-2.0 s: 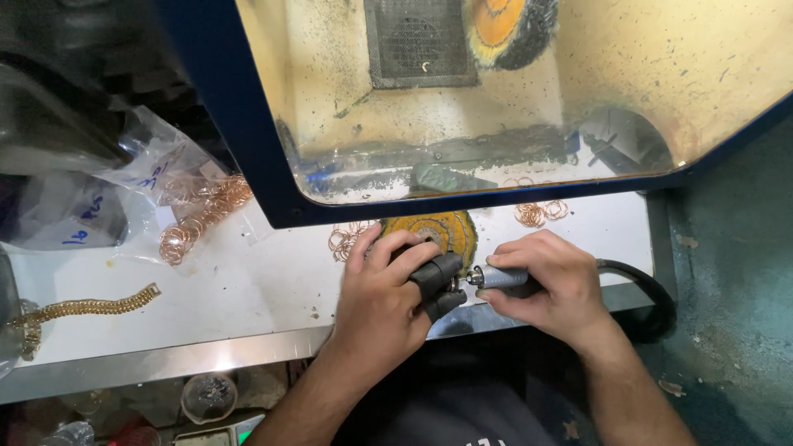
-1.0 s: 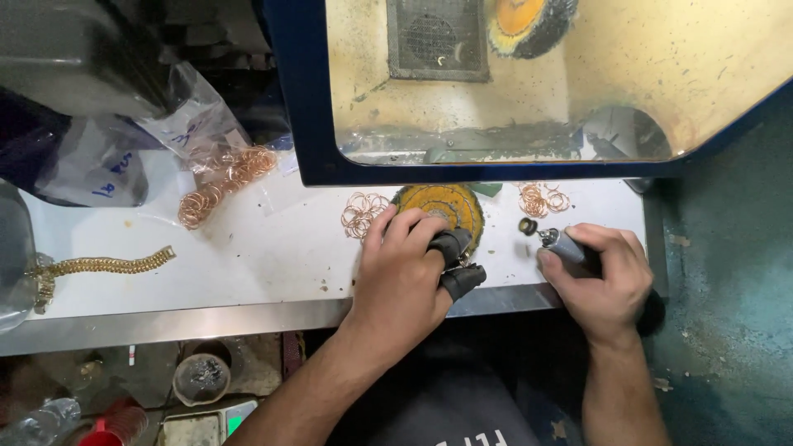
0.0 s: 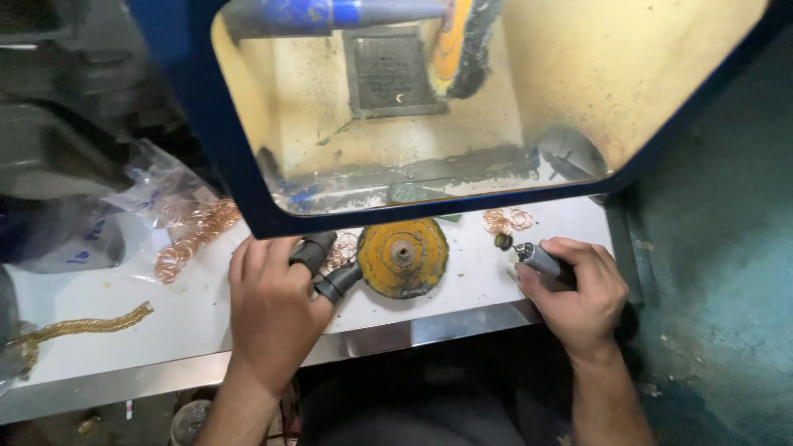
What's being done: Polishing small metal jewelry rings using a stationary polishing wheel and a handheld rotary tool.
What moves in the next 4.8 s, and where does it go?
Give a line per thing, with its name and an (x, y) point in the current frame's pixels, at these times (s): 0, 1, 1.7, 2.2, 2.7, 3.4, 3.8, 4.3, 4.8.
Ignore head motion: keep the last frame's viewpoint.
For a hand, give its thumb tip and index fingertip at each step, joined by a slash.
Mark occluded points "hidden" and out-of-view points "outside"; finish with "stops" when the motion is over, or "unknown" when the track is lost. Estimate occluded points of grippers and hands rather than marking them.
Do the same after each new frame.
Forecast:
grey handheld rotary tool: (539, 260) (563, 221) (483, 258) (497, 259) (461, 264) (447, 276) (444, 281) (468, 277) (449, 284)
small stack of copper rings: hidden (527, 224) (527, 224) (477, 247) (429, 269) (423, 276) (422, 278) (435, 276) (409, 273)
left hand: (316, 286)/(308, 265) (351, 301)/(330, 267) (369, 327)/(352, 274) (418, 315)/(410, 270) (405, 317)/(411, 280) (410, 302)/(413, 278) (410, 308)/(412, 280) (417, 309)/(419, 279) (417, 296)/(403, 278)
right hand: (518, 264)/(547, 248) (536, 225)/(555, 214) (457, 266)/(457, 244) (462, 269)/(475, 246) (428, 287)/(438, 249) (441, 289)/(438, 252) (446, 287)/(436, 259) (442, 278)/(456, 258) (442, 284)/(439, 271)

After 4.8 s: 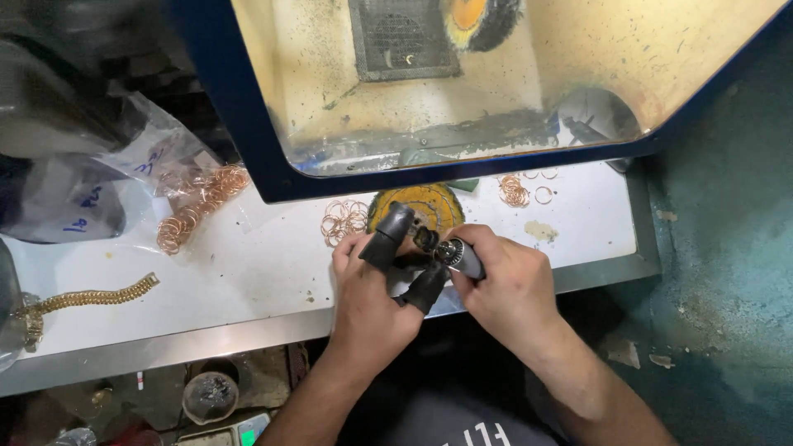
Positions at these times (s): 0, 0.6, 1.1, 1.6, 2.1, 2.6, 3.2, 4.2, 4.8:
grey handheld rotary tool: (462, 258) (462, 241) (477, 234) (524, 232) (587, 203) (477, 244) (479, 243) (482, 223) (508, 217)
small stack of copper rings: (419, 248) (419, 252) (433, 262) (431, 265) (437, 263) (445, 260) (446, 260) (449, 260) (438, 266)
left hand: (429, 271)/(415, 251) (425, 270)/(411, 256) (444, 268)/(422, 252) (445, 277)/(425, 247) (449, 278)/(427, 254) (416, 276)/(416, 271) (413, 275)/(413, 272) (423, 278)/(410, 268) (442, 275)/(425, 252)
right hand: (455, 258)/(453, 245) (436, 250)/(459, 221) (437, 253)/(477, 213) (486, 234)/(510, 221) (550, 204)/(575, 192) (456, 247)/(464, 223) (455, 254)/(468, 223) (443, 259)/(465, 214) (475, 232)/(513, 192)

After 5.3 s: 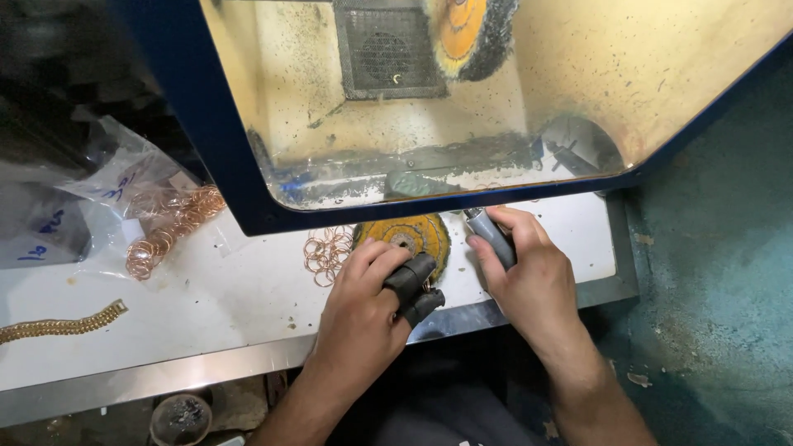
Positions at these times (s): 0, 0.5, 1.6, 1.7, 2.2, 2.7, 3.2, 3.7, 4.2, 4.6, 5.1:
grey handheld rotary tool: (491, 238) (492, 265) (472, 281) stops
left hand: (437, 299)/(414, 274) (427, 295)/(410, 279) (413, 294)/(417, 271) (415, 294)/(418, 269) (417, 290)/(415, 280) (423, 287)/(415, 282) (409, 290)/(413, 285) (416, 292)/(412, 284) (407, 290)/(415, 282) (424, 295)/(412, 281) (418, 299)/(413, 282)
right hand: (476, 242)/(491, 213) (484, 274)/(491, 244) (449, 291)/(461, 262) (450, 291)/(461, 262) (450, 283)/(456, 258) (450, 283)/(457, 259) (451, 284)/(458, 260) (454, 288)/(458, 263) stops

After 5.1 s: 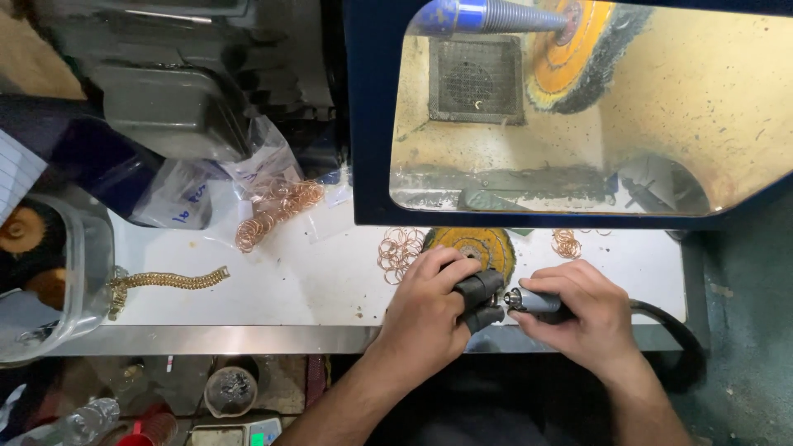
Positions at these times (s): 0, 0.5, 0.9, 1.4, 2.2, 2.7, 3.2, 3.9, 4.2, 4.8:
grey handheld rotary tool: (538, 302) (537, 304) (537, 303) (538, 303) (539, 303) (537, 303) (538, 299) (587, 296) stops
left hand: (478, 311)/(474, 294) (475, 310)/(475, 292) (473, 309)/(474, 291) (468, 312)/(471, 297) (481, 312)/(475, 291) (469, 313)/(476, 290) (497, 319)/(481, 289) (498, 313)/(473, 293) (498, 313)/(474, 290) (421, 288)/(393, 247)
right hand: (512, 310)/(524, 283) (512, 313)/(524, 287) (513, 313)/(523, 286) (514, 311)/(524, 285) (515, 313)/(523, 287) (512, 310)/(522, 286) (514, 308)/(523, 283) (558, 297)/(584, 277) (569, 286)/(598, 272) (567, 288)/(596, 275)

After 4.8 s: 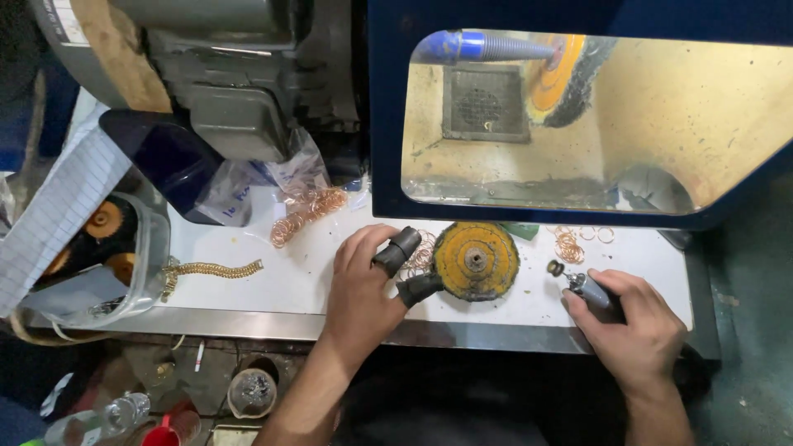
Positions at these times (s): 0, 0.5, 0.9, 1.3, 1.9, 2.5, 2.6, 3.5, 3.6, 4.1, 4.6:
grey handheld rotary tool: (592, 292) (593, 292) (594, 292) (595, 291) (647, 276) (622, 238) (608, 236) (579, 270) (585, 276) (521, 281) (526, 279)
left hand: (430, 281)/(406, 244) (304, 247)/(283, 221) (293, 212)/(284, 214) (318, 285)/(301, 255) (458, 347)/(446, 316) (449, 338)/(439, 303) (450, 338)/(436, 301) (470, 332)/(475, 304) (477, 326)/(473, 300) (494, 328)/(490, 279) (486, 324)/(492, 284)
right hand: (570, 289)/(596, 275) (570, 290)/(596, 275) (571, 292)/(597, 273) (572, 292)/(598, 274) (620, 272)/(650, 256) (600, 236)/(614, 210) (591, 238)/(601, 208) (543, 271)/(553, 245) (551, 277)/(561, 251) (494, 292)/(503, 266) (497, 292)/(504, 267)

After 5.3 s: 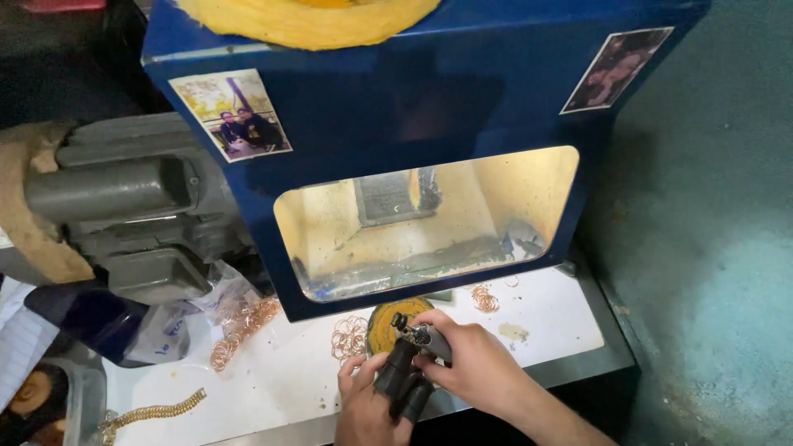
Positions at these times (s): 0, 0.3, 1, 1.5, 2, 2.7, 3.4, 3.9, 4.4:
grey handheld rotary tool: (434, 341) (433, 343) (433, 356) (442, 361) (501, 325) (529, 270) (456, 325) (451, 328) (461, 343)
small stack of copper rings: (415, 363) (415, 366) (415, 374) (416, 379) (421, 360) (427, 359) (390, 403) (418, 362) (422, 361)
left hand: (415, 393)/(406, 358) (405, 395)/(408, 367) (402, 367)/(400, 362) (423, 385)/(406, 362) (427, 375)/(405, 352) (428, 375)/(405, 351) (400, 417)/(376, 393) (426, 379)/(399, 351) (400, 386)/(399, 363)
right hand: (419, 362)/(415, 329) (420, 360)/(416, 330) (420, 366)/(416, 333) (426, 372)/(428, 344) (476, 329)/(490, 312) (519, 273)/(520, 251) (437, 337)/(439, 311) (432, 343)/(434, 311) (437, 354)/(447, 326)

